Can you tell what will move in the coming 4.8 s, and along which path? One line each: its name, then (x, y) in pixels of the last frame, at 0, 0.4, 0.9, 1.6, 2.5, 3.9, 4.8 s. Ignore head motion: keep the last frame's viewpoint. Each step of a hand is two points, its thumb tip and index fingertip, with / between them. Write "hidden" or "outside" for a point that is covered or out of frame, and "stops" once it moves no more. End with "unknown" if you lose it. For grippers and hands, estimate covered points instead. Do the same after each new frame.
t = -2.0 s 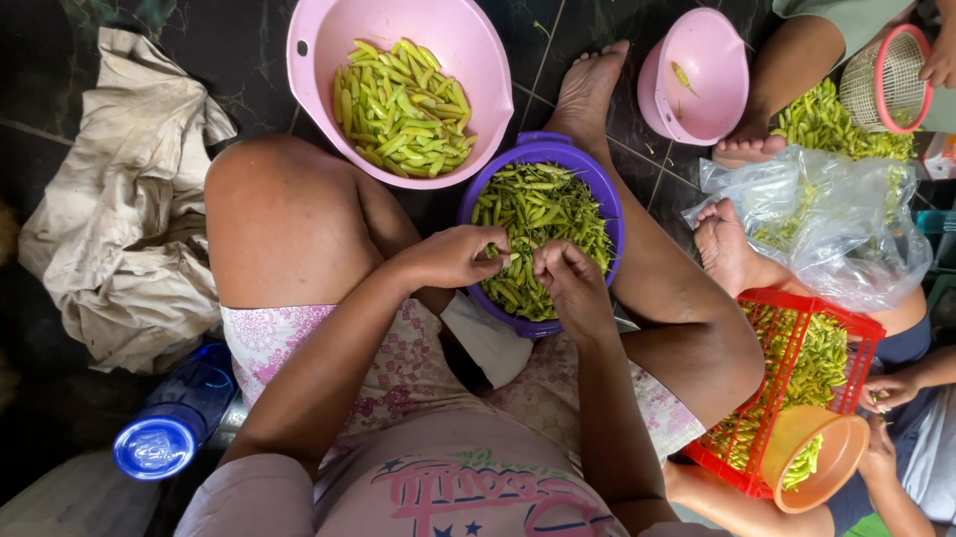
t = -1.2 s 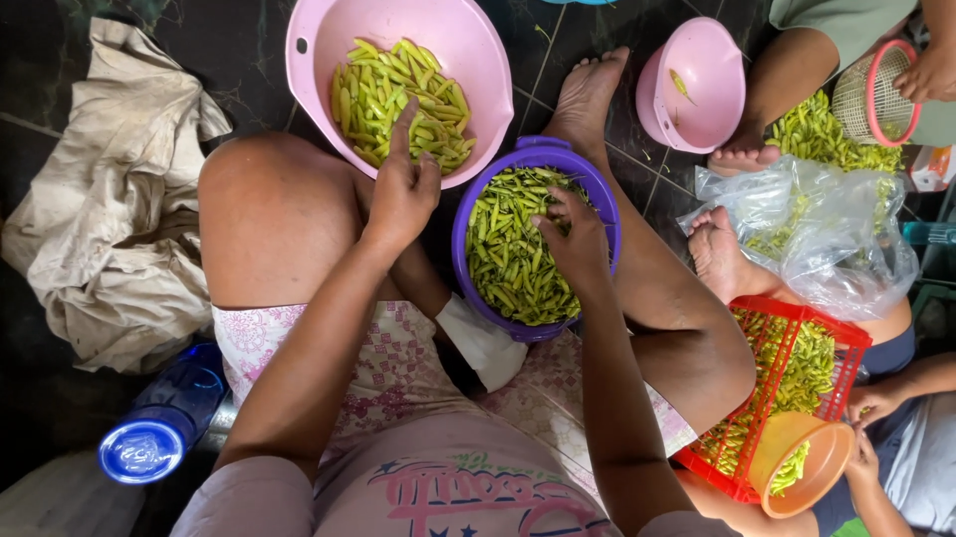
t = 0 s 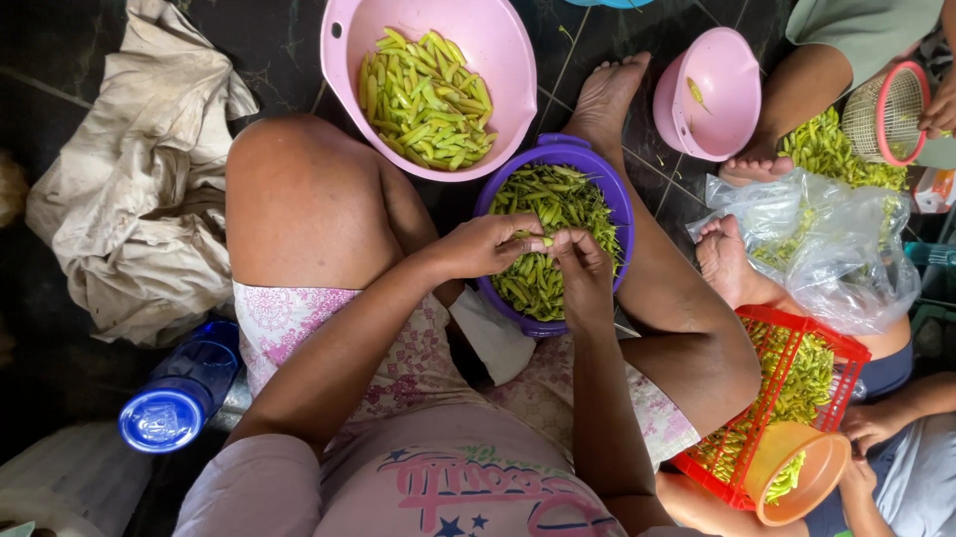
green chili pepper: (536, 240) (497, 178) hidden hidden hidden hidden hidden
green chili pepper: hidden hidden hidden (529, 231) (490, 198) hidden hidden
left hand: (529, 234)/(547, 226) (504, 190)/(510, 177) (451, 145)/(430, 77) (530, 227)/(551, 214) (480, 168)/(503, 192) (440, 139)/(469, 161) (427, 152)/(440, 160)
right hand: (564, 236)/(550, 242) (585, 220)/(589, 204) (596, 210)/(598, 197) (546, 243)/(536, 230) (575, 211)/(569, 195) (397, 162)/(396, 187) (404, 225)/(421, 212)

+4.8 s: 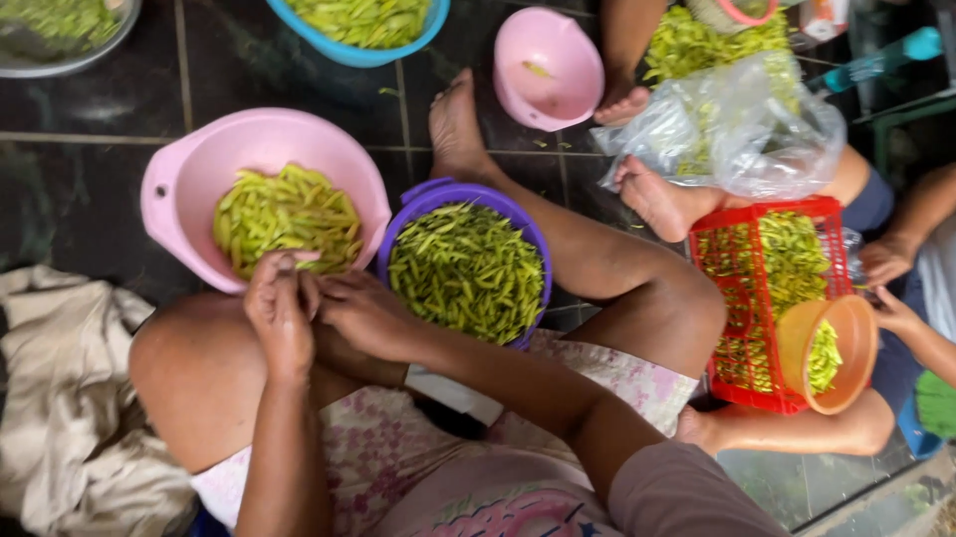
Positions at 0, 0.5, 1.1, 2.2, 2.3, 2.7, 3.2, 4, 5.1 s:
green chili pepper: hidden hidden (445, 258) (415, 306) (419, 309) (373, 274) (357, 274) (322, 266) hidden
left hand: (287, 270)/(300, 271) (316, 267)/(338, 264) (365, 276)/(380, 271) (412, 303)/(419, 316) (414, 306)/(422, 318) (375, 273)/(389, 277) (353, 270)/(370, 278) (316, 263)/(339, 266) (349, 262)/(357, 242)
right hand: (313, 336)/(322, 316) (443, 215)/(422, 205) (471, 257)/(459, 250) (436, 313)/(435, 318) (439, 316)/(439, 323) (449, 257)/(436, 244) (424, 235)/(424, 234) (408, 269)/(410, 257) (456, 268)/(446, 258)

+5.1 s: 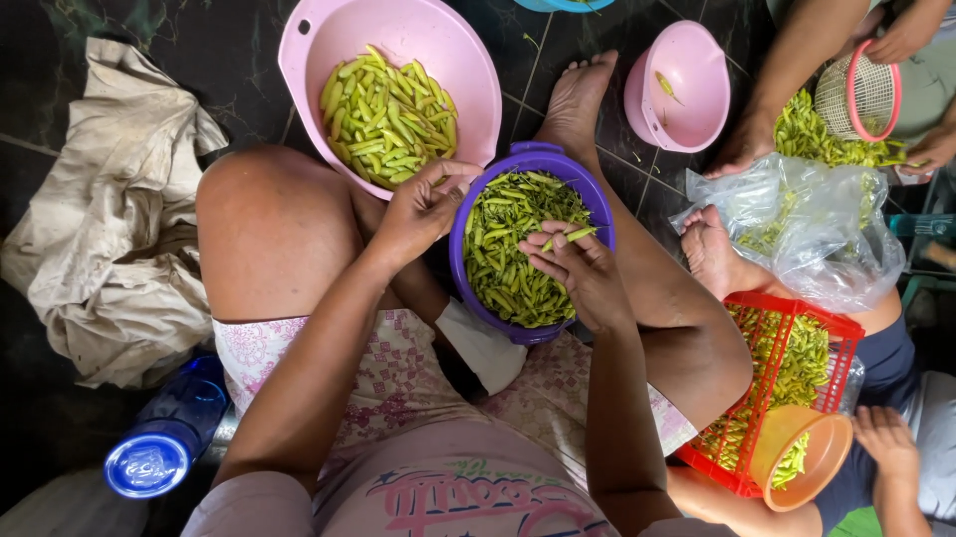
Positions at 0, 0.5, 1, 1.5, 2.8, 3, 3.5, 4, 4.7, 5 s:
green chili pepper: (571, 237) (547, 234) (540, 247) (554, 237) (519, 239) (516, 242) (522, 241) (523, 242) (494, 193) (452, 157)
left hand: (467, 187)/(481, 170) (509, 240)/(520, 243) (507, 241)/(513, 249) (514, 245)/(521, 254) (509, 229)/(514, 236) (506, 229)/(515, 238) (508, 236)/(514, 248) (510, 244)/(514, 250) (486, 197)/(487, 199) (446, 163)/(458, 168)
right hand: (558, 239)/(547, 223) (531, 237)/(529, 229) (527, 249)/(524, 242) (535, 250)/(548, 226) (538, 242)/(518, 252) (533, 248)/(512, 258) (540, 248)/(535, 241) (540, 240)/(533, 244) (486, 246)/(491, 229) (496, 230)/(489, 211)

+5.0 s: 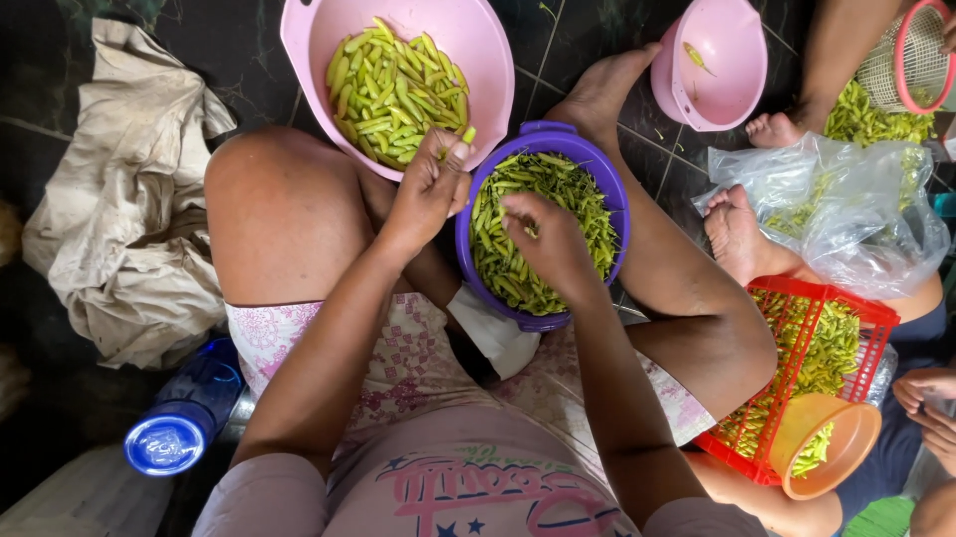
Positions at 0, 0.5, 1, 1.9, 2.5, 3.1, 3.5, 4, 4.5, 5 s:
green chili pepper: hidden hidden hidden (565, 215) (513, 193) (488, 164) hidden hidden hidden hidden
green chili pepper: hidden hidden hidden hidden hidden hidden (529, 218) (513, 180) (483, 150) hidden
left hand: (457, 147)/(469, 152) (419, 141)/(420, 101) (439, 155)/(444, 120) (508, 199)/(522, 176) (510, 194)/(512, 189) (483, 158)/(491, 160) (458, 152)/(433, 92) (503, 185)/(511, 173) (476, 147)/(489, 137) (485, 168)/(475, 119)
right hand: (508, 216)/(502, 196) (484, 244)/(481, 214) (485, 238)/(480, 221) (591, 222)/(588, 207) (534, 212)/(531, 213) (538, 199)/(538, 181) (523, 219)/(531, 216) (531, 197)/(524, 192) (531, 204)/(520, 207) (516, 205)/(510, 200)

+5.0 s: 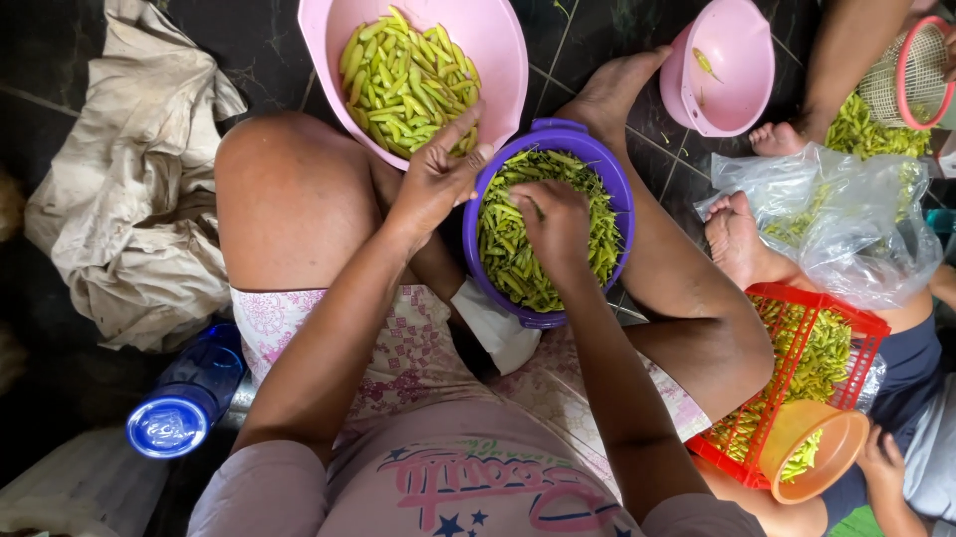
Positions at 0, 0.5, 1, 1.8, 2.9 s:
green chili pepper: hidden hidden hidden (525, 201) (474, 133)
left hand: (490, 158)/(481, 107) (519, 183)/(523, 178) (519, 183)/(523, 185) (497, 157)/(490, 115) (469, 129)/(477, 135)
right hand: (518, 197)/(512, 191) (542, 183)/(536, 174) (545, 183)/(538, 179) (532, 206)/(531, 196) (505, 187)/(506, 171)

